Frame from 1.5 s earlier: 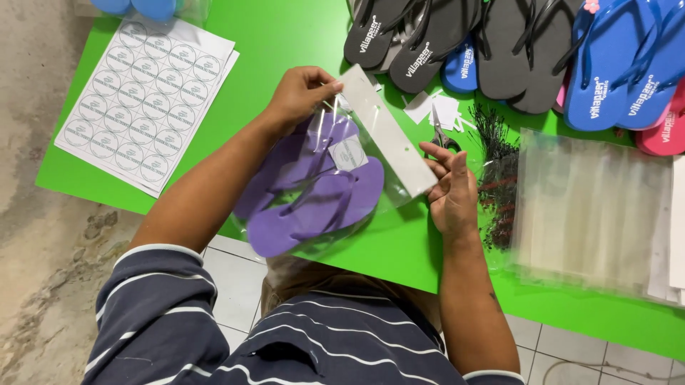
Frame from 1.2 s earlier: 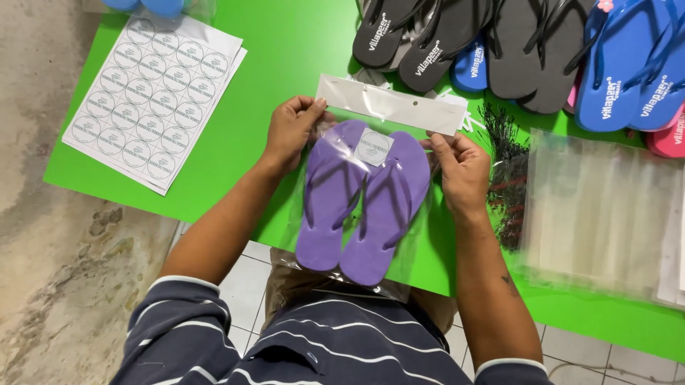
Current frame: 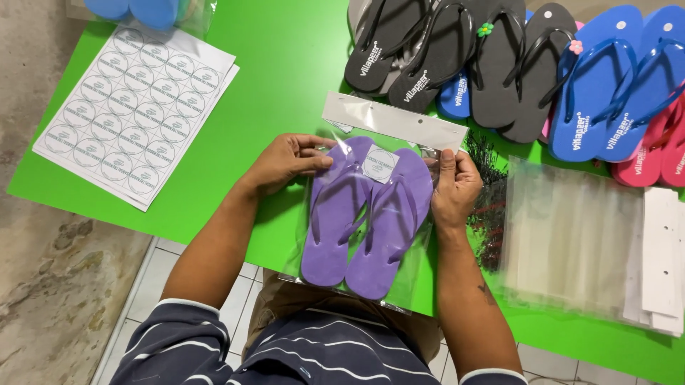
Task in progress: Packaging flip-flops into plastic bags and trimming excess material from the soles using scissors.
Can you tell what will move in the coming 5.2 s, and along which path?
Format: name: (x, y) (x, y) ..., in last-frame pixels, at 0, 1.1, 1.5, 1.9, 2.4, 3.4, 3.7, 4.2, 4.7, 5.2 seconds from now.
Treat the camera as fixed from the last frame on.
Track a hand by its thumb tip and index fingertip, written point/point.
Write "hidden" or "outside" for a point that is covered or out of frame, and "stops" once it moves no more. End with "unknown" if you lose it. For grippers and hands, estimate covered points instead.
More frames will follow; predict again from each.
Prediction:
purple flip-flops in clear plastic bag: (366, 212) (364, 210) (358, 220) (345, 212) (331, 204) (320, 203) (324, 205) (337, 200) stops
left hand: (331, 165)/(333, 145) (316, 133)/(322, 142) (397, 124)/(388, 88) (406, 109)/(383, 113) (369, 86)/(342, 98) (315, 110)/(286, 121) (307, 131)/(306, 120) (272, 107)/(253, 125) (273, 126)/(278, 129) (286, 129)/(290, 131)
right hand: (448, 148)/(435, 160) (445, 145)/(431, 156) (431, 155)/(420, 158) (439, 161)/(406, 161) (394, 179)/(401, 201) (384, 205)/(402, 228) (388, 199)/(389, 208) (394, 191)/(395, 204) stops

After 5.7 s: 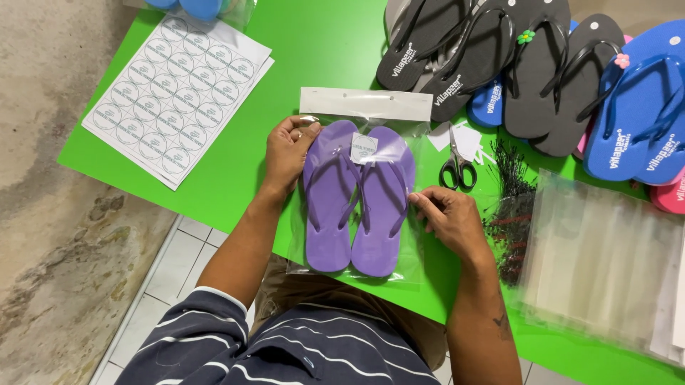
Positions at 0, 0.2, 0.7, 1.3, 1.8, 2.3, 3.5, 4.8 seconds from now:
purple flip-flops in clear plastic bag: (358, 192) (346, 187) (346, 192) (345, 192) (373, 219) (376, 220) (375, 222) (370, 212)
left hand: (318, 125)/(316, 121) (307, 114)/(307, 109) (306, 119)/(307, 115) (307, 113)/(310, 112) (354, 123)/(354, 122) (386, 136)/(379, 127) (366, 151)/(359, 146) (372, 122)/(366, 119)
right hand: (414, 196)/(414, 208) (411, 200)/(413, 211) (409, 196)/(410, 202) (411, 190)/(411, 201) (461, 163)/(461, 159) (451, 159)/(457, 164) (449, 175)/(453, 179) (450, 166)/(445, 170)

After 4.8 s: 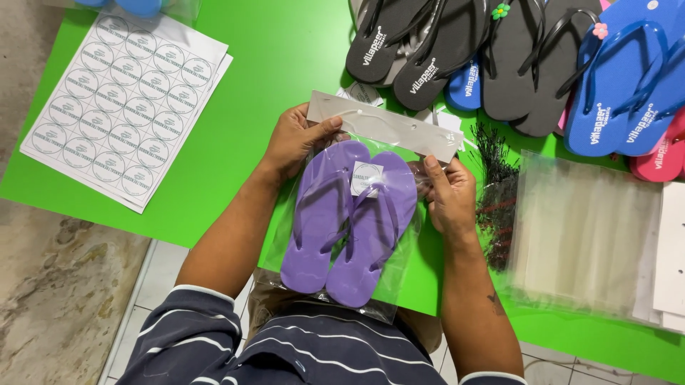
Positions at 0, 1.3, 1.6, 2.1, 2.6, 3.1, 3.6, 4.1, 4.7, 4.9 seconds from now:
purple flip-flops in clear plastic bag: (352, 214) (355, 219) (348, 222) (337, 235) (332, 227) (271, 53) outside outside stops
left hand: (345, 120)/(339, 116) (214, 232)/(216, 233) (275, 284)/(298, 285) (305, 289)/(297, 290) (306, 281)/(306, 261) (257, 122)/(260, 125) (269, 17)/(268, 29) (288, 38)/(261, 20) (315, 18)/outside (306, 15)/outside
right hand: (431, 158)/(426, 161) (442, 158)/(426, 165) (438, 157)/(424, 174) (426, 163)/(401, 167) (446, 164)/(420, 161) (453, 164)/(407, 148) (439, 168)/(397, 154) (429, 171)/(393, 159) (424, 174)/(387, 164) (423, 175)/(387, 165)

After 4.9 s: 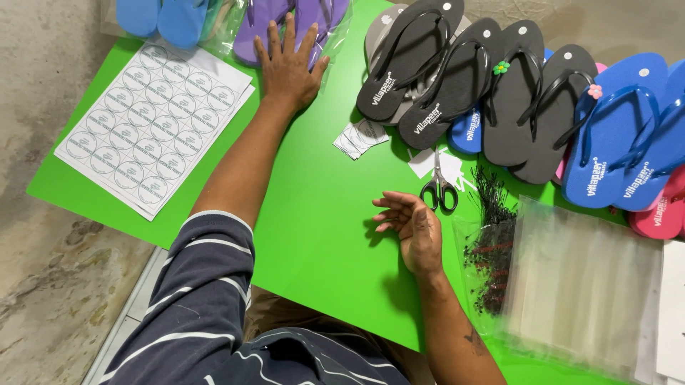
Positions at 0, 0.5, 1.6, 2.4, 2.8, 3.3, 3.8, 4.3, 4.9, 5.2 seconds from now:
left hand: (326, 57)/(312, 23) (318, 50)/(301, 23) (315, 47)/(281, 22) (314, 46)/(281, 21) (314, 45)/(280, 19) (331, 91)/(300, 55) (373, 232)/(372, 197) (377, 234)/(380, 205) stops
right hand: (421, 209)/(388, 197) (415, 211)/(385, 199) (415, 212)/(385, 199) (420, 213)/(385, 198) (416, 212)/(384, 197) (414, 217)/(379, 201) (413, 212)/(379, 200) (405, 210)/(383, 204) (401, 208)/(380, 203) (399, 209)/(378, 204)

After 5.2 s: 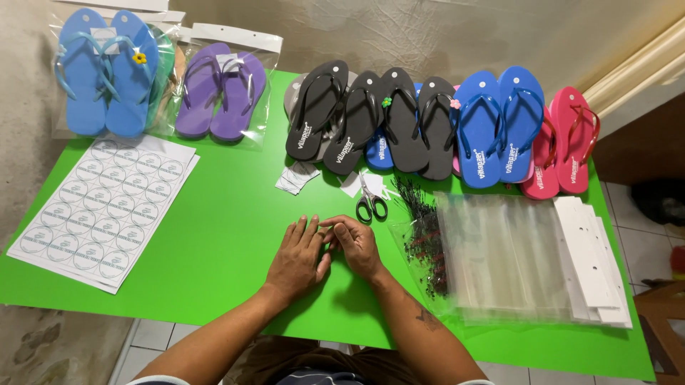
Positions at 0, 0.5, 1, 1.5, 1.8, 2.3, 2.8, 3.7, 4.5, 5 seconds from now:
black Villapaer flip-flop: (317, 110) (317, 110) (317, 110) (317, 110) (322, 100) (339, 104) (387, 131) (413, 133) (359, 190) (359, 190)
black Villapaer flip-flop: (354, 122) (354, 122) (354, 122) (354, 122) (361, 117) (305, 109) (332, 136) (315, 129) (315, 124) (310, 93)
left hand: (329, 255)/(326, 229) (327, 255)/(324, 231) (325, 255)/(323, 234) (312, 184)/(327, 184) (356, 112)/(331, 109) (299, 89)/(316, 93) (321, 97)/(338, 100) (320, 127)/(338, 116) (326, 134)/(354, 122) (304, 93)/(293, 81)
right hand: (335, 222)/(320, 225) (333, 224)/(319, 226) (331, 226)/(317, 227) (352, 213)/(335, 211) (352, 216)/(334, 218) (360, 207)/(339, 215) (423, 135)/(424, 127) (435, 130)/(443, 129) (341, 170)/(338, 178) (392, 147)/(402, 143)

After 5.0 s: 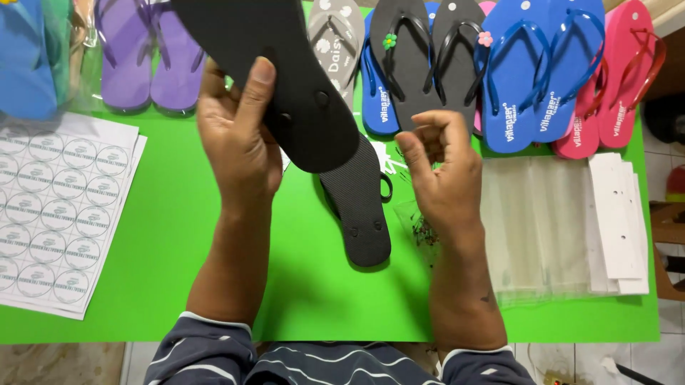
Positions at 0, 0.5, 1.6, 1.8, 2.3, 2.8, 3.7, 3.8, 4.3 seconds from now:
black Villapaer flip-flop: (356, 201) (351, 188) (308, 231) stops
black Villapaer flip-flop: (273, 64) (216, 69) (251, 41) (253, 38) (318, 67) (386, 94) (351, 74) (399, 113) (388, 178)
black-handled scissors: (383, 184) hidden (361, 177) (404, 139) (378, 188) (395, 180) (457, 114) (503, 110) (467, 121)
left hand: (263, 67)/(242, 42) (201, 58)/(177, 34) (253, 44)/(229, 49) (270, 48)/(253, 55) (318, 67)/(303, 75) (355, 107)/(368, 120) (367, 103)/(364, 114) (404, 145)/(393, 147) (402, 127)/(397, 122)
right hand: (403, 135)/(416, 124) (341, 194)/(372, 124) (361, 196)/(378, 191) (395, 145)/(404, 146) (355, 193)/(372, 195) (377, 163)/(363, 164) (434, 135)/(423, 122) (470, 124)/(466, 111) (417, 136)/(452, 115)

